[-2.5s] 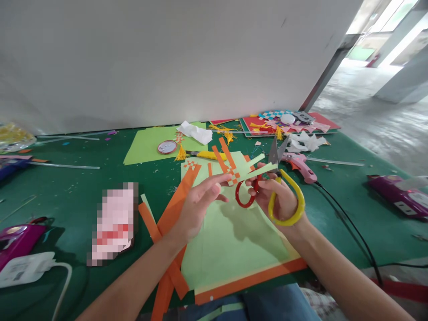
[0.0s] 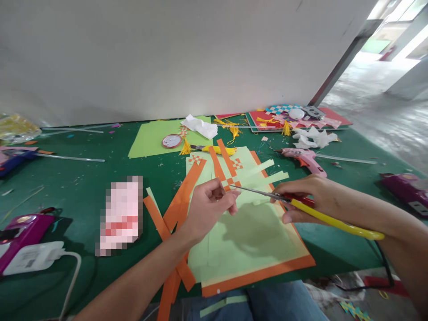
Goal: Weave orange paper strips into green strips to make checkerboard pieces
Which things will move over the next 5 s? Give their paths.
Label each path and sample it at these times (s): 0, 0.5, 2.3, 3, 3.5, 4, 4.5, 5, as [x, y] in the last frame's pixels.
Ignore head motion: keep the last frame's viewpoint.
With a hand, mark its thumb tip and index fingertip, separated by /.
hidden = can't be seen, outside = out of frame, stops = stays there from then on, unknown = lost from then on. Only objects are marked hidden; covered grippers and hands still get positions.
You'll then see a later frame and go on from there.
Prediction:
scissors with red and yellow handles: [288, 199] [288, 199] [299, 186] [276, 170] [310, 161] [305, 214] [269, 201] [267, 201]
orange and green woven paper piece: [230, 183] [230, 183] [226, 176] [245, 192] [228, 180] [220, 171] [224, 172] [227, 175]
left hand: [240, 190]/[230, 203] [239, 190]/[231, 201] [235, 182]/[234, 196] [238, 184]/[264, 217] [237, 184]/[232, 190] [225, 174]/[223, 180] [229, 177]/[228, 186] [233, 179]/[227, 188]
right hand: [282, 219]/[277, 207] [281, 218]/[283, 209] [287, 196]/[284, 193] [251, 191]/[257, 172] [284, 176]/[292, 158] [294, 230]/[302, 225] [259, 213]/[265, 212] [255, 214]/[260, 212]

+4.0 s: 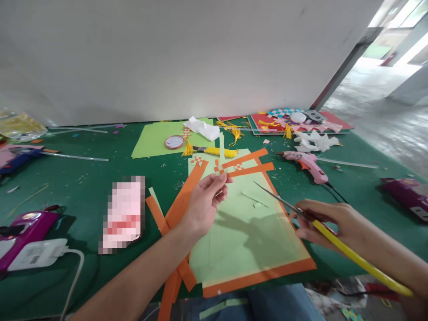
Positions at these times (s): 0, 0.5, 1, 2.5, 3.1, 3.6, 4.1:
scissors with red and yellow handles: [306, 217] [271, 203] [269, 203] [272, 202] stops
orange and green woven paper piece: [223, 172] [226, 174] [229, 177] [230, 180] stops
left hand: [227, 175]/[226, 182] [231, 179]/[230, 187] [235, 180]/[230, 189] [237, 183]/[233, 194] [237, 184]/[230, 197] [237, 183]/[231, 196] [238, 183]/[233, 194]
right hand: [295, 233]/[304, 228] [260, 215]/[267, 214] [257, 215]/[261, 213] [261, 212]/[272, 213] [262, 215]/[275, 213] [262, 212]/[272, 213] [261, 214]/[276, 215]

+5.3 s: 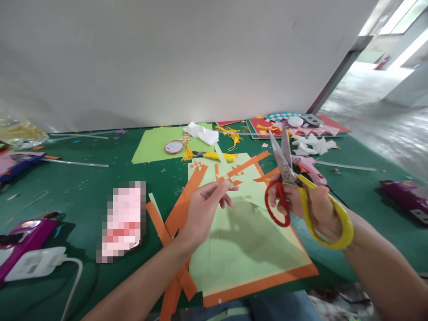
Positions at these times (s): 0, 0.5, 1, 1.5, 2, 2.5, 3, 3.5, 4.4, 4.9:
scissors with red and yellow handles: [290, 178] [267, 171] [283, 172] [284, 209] [268, 206] [267, 206] [266, 206] [266, 205] [266, 188] [281, 190]
orange and green woven paper piece: [229, 179] [238, 186] [236, 199] [230, 192] [236, 200] [237, 201] [237, 201] [237, 201] [243, 204] [241, 199]
left hand: [229, 181]/[234, 196] [239, 189]/[237, 206] [236, 188]/[231, 201] [228, 184]/[226, 193] [234, 190]/[232, 196] [235, 192]/[231, 201] [235, 192]/[228, 203] [235, 192]/[230, 201] [246, 196]/[239, 206] [243, 194]/[239, 205]
right hand: [310, 189]/[272, 185] [247, 184]/[254, 188] [269, 193]/[270, 172] [276, 228]/[277, 220] [261, 227]/[265, 217] [258, 226]/[267, 218] [257, 227]/[266, 217] [256, 226]/[263, 214] [246, 203]/[254, 194] [263, 204]/[268, 195]

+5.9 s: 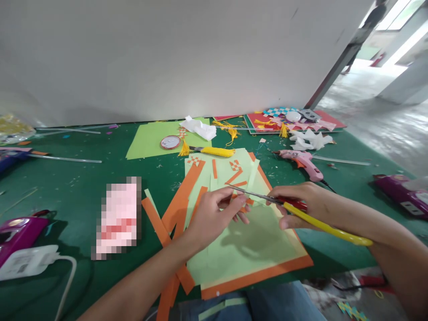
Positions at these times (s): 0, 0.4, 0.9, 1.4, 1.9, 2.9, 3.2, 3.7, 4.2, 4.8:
scissors with red and yellow handles: [278, 202] [276, 202] [276, 203] [276, 202] [277, 198] [273, 179] stops
orange and green woven paper piece: [243, 202] [243, 201] [242, 201] [242, 202] [241, 201] [217, 178] [199, 171] [208, 173] [224, 181] [231, 185]
green and orange paper offcuts: hidden hidden hidden hidden hidden [238, 177] [233, 178] [245, 197] [262, 209] [266, 226]
left hand: [247, 196]/[248, 206] [245, 195]/[246, 206] [245, 195]/[246, 207] [245, 194]/[246, 205] [245, 192]/[245, 207] [213, 173]/[217, 175] [197, 167]/[201, 166] [205, 170]/[210, 171] [230, 181]/[229, 188] [236, 185]/[232, 183]
right hand: [276, 225]/[275, 213] [274, 227]/[275, 214] [271, 225]/[275, 213] [272, 225]/[273, 213] [270, 219]/[271, 204] [278, 185]/[276, 178] [248, 190]/[235, 184] [249, 198]/[248, 201] [271, 210]/[257, 198] [264, 221]/[257, 233]

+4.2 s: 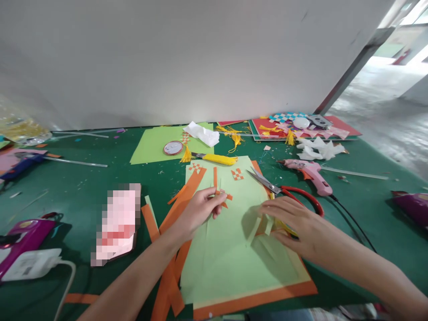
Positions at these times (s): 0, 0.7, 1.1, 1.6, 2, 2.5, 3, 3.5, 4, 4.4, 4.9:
orange and green woven paper piece: [221, 197] [228, 202] [227, 201] [223, 198] [221, 196] [232, 224] stops
short folded orange paper strip: [215, 177] [215, 177] [215, 177] [215, 177] [215, 177] [213, 176] [214, 220] [215, 220] [214, 228] [214, 238] [228, 230]
green and orange paper offcuts: [261, 227] [264, 248] [262, 248] hidden hidden hidden hidden hidden hidden hidden hidden
left hand: [229, 194]/[228, 201] [234, 199]/[231, 195] [233, 198]/[231, 195] [229, 192]/[226, 191] [225, 191]/[225, 186] [212, 195]/[216, 192] [208, 193]/[212, 192] [208, 192]/[212, 190] [209, 192]/[212, 190] [210, 192]/[212, 189] [225, 196]/[230, 201]
right hand: [271, 227]/[257, 213] [263, 239]/[256, 251] [258, 249]/[248, 229] outside/[201, 278] unknown

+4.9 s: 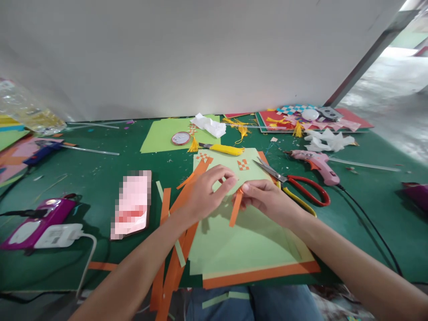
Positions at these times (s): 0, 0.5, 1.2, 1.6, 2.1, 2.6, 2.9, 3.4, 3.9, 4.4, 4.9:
short folded orange paper strip: [236, 208] [241, 203] [214, 173] [169, 147] [218, 176] [232, 192] [231, 190] [234, 187] [235, 188] [225, 198] [227, 202]
left hand: [234, 177]/[238, 183] [239, 186]/[242, 189] [208, 155]/[211, 161] [165, 140]/[168, 144] [213, 157]/[213, 168] [235, 177]/[232, 188] [234, 181]/[239, 177] [235, 183]/[239, 177] [236, 185]/[240, 179] [235, 187]/[240, 181] [239, 188]/[239, 190]
right hand: [241, 187]/[237, 199] [243, 180]/[239, 196] [238, 190]/[237, 198] [238, 195]/[236, 192] [224, 229]/[216, 223] [234, 212]/[237, 210] [248, 187]/[244, 194] [261, 177]/[254, 183] [262, 175]/[252, 177] [270, 168]/[267, 182] [238, 202]/[236, 209]

